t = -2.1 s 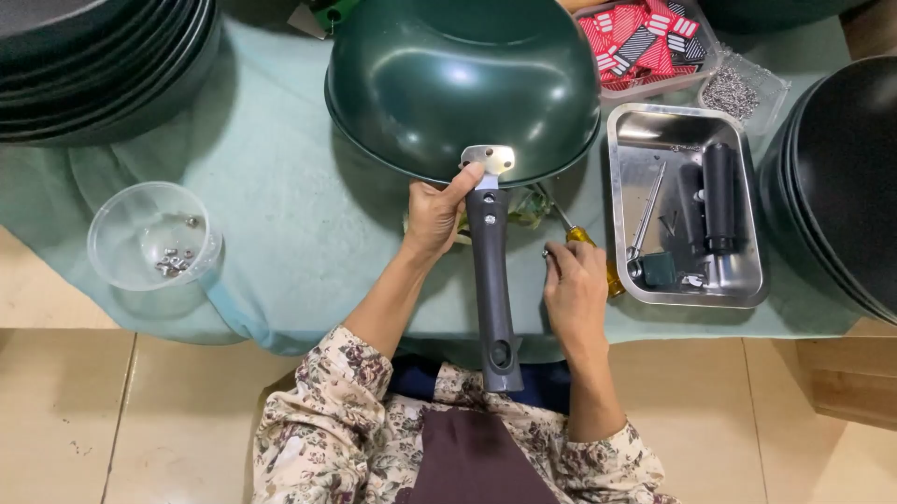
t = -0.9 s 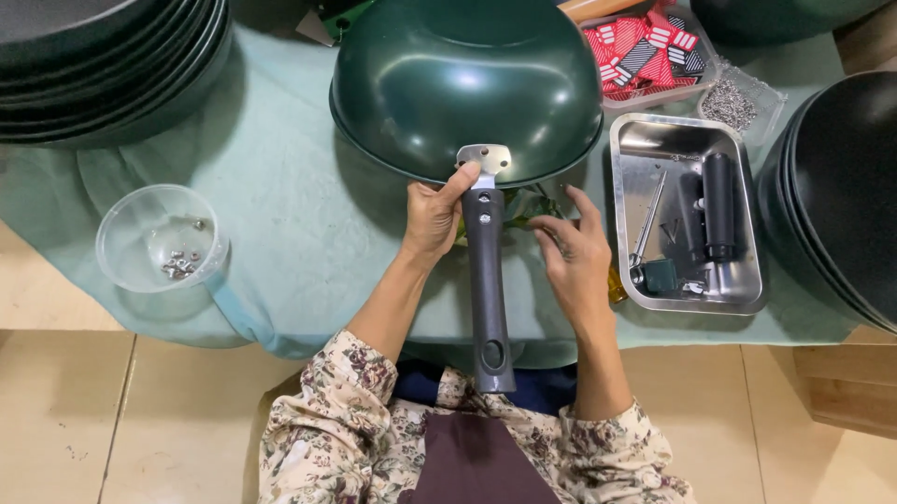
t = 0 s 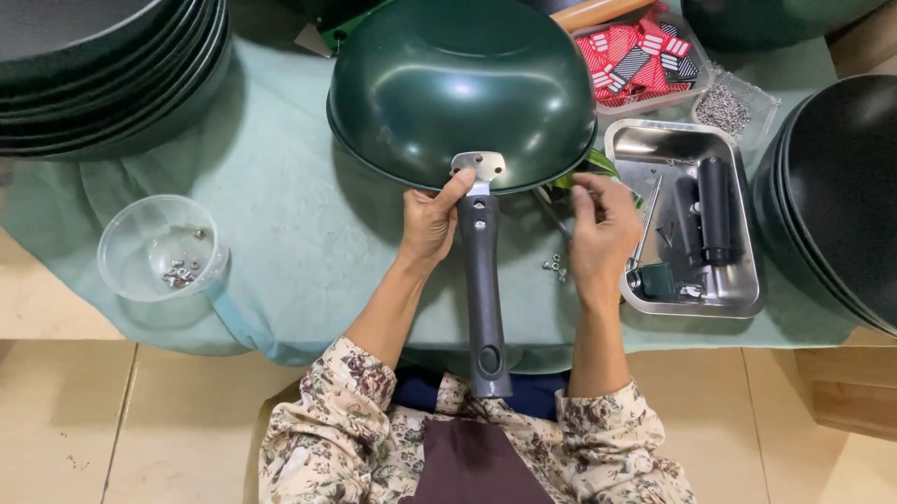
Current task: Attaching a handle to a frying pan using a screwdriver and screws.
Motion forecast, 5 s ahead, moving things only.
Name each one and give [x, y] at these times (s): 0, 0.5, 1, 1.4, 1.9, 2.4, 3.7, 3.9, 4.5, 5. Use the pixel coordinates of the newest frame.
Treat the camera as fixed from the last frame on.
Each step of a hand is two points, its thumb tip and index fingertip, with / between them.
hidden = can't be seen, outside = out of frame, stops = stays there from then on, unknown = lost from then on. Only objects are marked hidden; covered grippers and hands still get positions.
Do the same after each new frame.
left hand: [472, 172]/[462, 153] [467, 170]/[458, 152] [471, 186]/[460, 169] [474, 183]/[463, 163] [469, 179]/[456, 156] [465, 179]/[452, 156] [469, 181]/[454, 158] [471, 181]/[458, 158] [467, 189]/[455, 167] [465, 190]/[453, 170]
right hand: [579, 189]/[577, 175] [473, 178]/[484, 146] [468, 172]/[477, 139] [527, 242]/[532, 212] [563, 279]/[565, 250] [566, 281]/[568, 254] [484, 193]/[496, 157] [476, 192]/[493, 156] [565, 244]/[573, 212] [553, 262]/[548, 263]

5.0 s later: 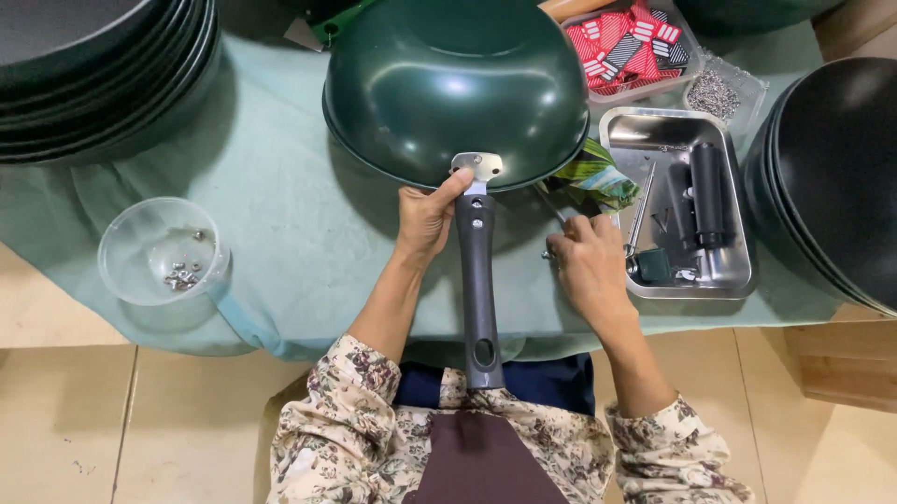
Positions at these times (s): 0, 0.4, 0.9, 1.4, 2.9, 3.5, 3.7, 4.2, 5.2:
right hand: [556, 245]/[551, 246] [562, 240]/[565, 238] [489, 164]/[487, 158] [482, 172]/[471, 166] [481, 153]/[484, 154] [485, 155]/[476, 163] [495, 170]/[483, 182] [489, 152]/[492, 156] [467, 153]/[490, 153]

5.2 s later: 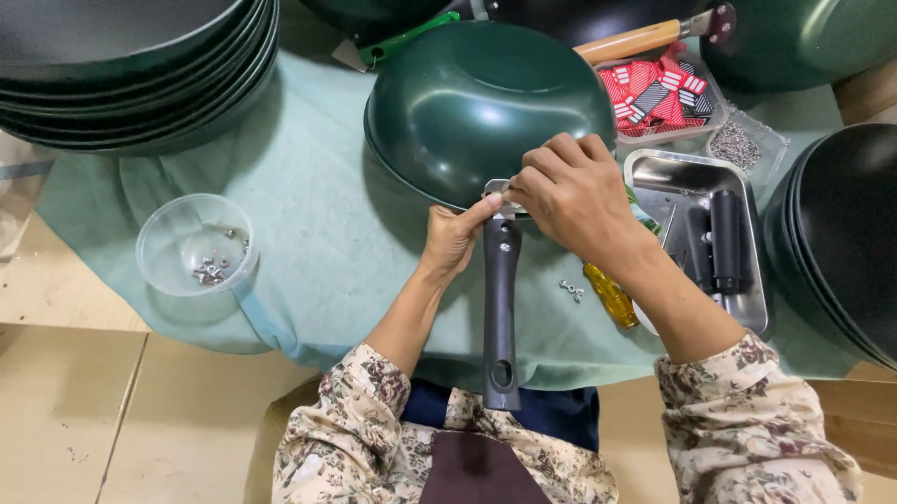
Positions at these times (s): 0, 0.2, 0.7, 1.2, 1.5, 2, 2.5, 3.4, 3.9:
right hand: [502, 181]/[523, 183] [507, 185]/[509, 188] [508, 184]/[505, 189] [510, 188]/[508, 188] [509, 191]/[513, 189] [527, 186]/[520, 175] [528, 185]/[512, 185] [553, 184]/[529, 196] [515, 185]/[518, 184]

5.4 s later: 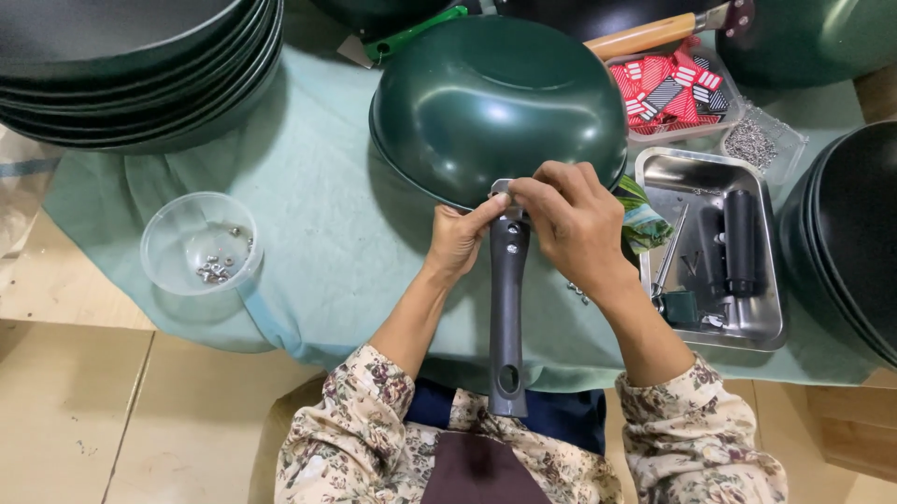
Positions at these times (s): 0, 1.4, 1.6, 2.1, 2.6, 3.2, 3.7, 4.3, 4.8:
right hand: [522, 185]/[515, 186] [522, 183]/[518, 187] [522, 183]/[517, 183] [608, 247]/[601, 236] [577, 287]/[578, 273] [568, 283]/[571, 276] [558, 265]/[554, 256] [516, 211]/[524, 207] [517, 215]/[531, 206]

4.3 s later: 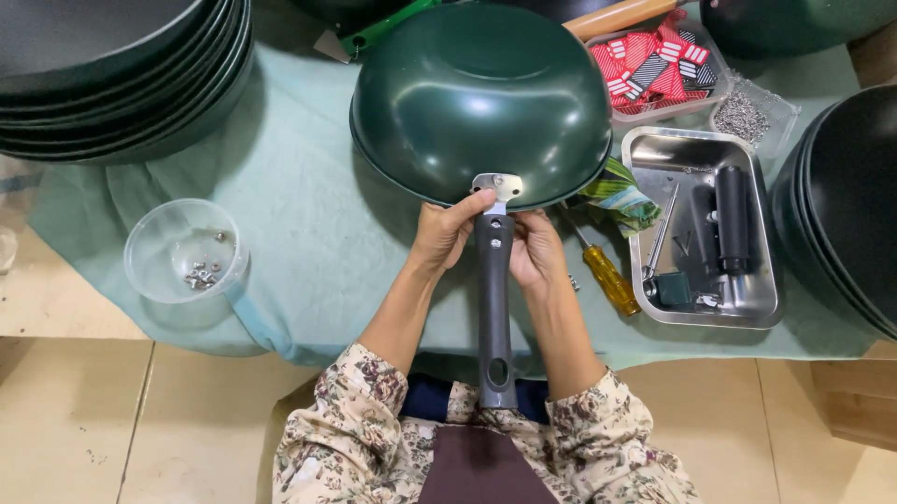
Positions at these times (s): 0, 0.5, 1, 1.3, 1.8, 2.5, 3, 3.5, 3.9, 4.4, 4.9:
left hand: [493, 193]/[483, 163] [493, 199]/[483, 169] [496, 198]/[484, 165] [493, 195]/[482, 162] [497, 184]/[494, 155] [479, 191]/[481, 167] [482, 198]/[482, 180] [485, 192]/[481, 182] [483, 192]/[479, 179] [484, 192]/[481, 180] [484, 190]/[482, 173]
right hand: [504, 198]/[512, 194] [505, 202]/[519, 192] [503, 200]/[521, 198] [499, 214]/[516, 202] [508, 205]/[519, 179] [498, 207]/[503, 178] [494, 195]/[494, 175] [532, 167]/[506, 181] [552, 165]/[518, 174] [617, 238]/[611, 224] [567, 271]/[577, 271]

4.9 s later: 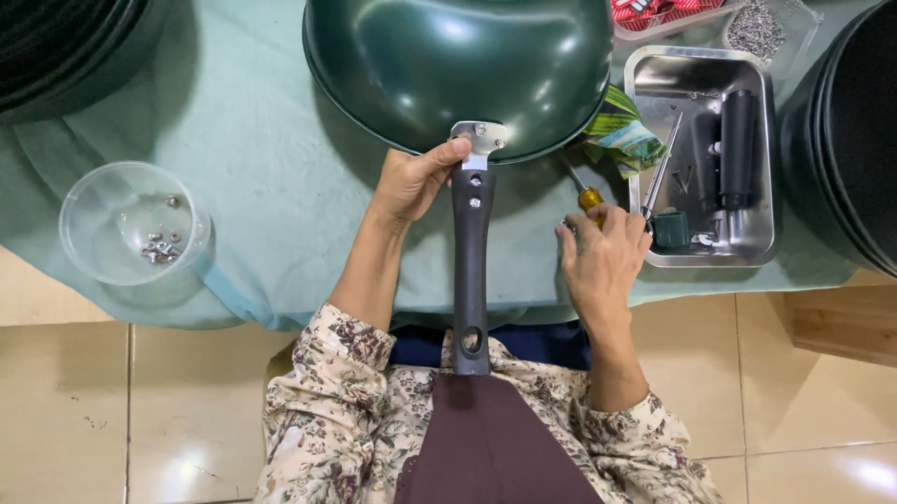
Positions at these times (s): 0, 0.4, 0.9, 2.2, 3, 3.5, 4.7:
dark green frying pan: [458, 50] [455, 40] stops
small metal nut: hidden [552, 205] [492, 147] stops
right hand: [561, 226]/[572, 225] [551, 210]/[556, 206] [493, 150]/[499, 141] [534, 161]/[499, 164] [539, 164]/[511, 140] [519, 158]/[506, 152] [503, 150]/[506, 141]

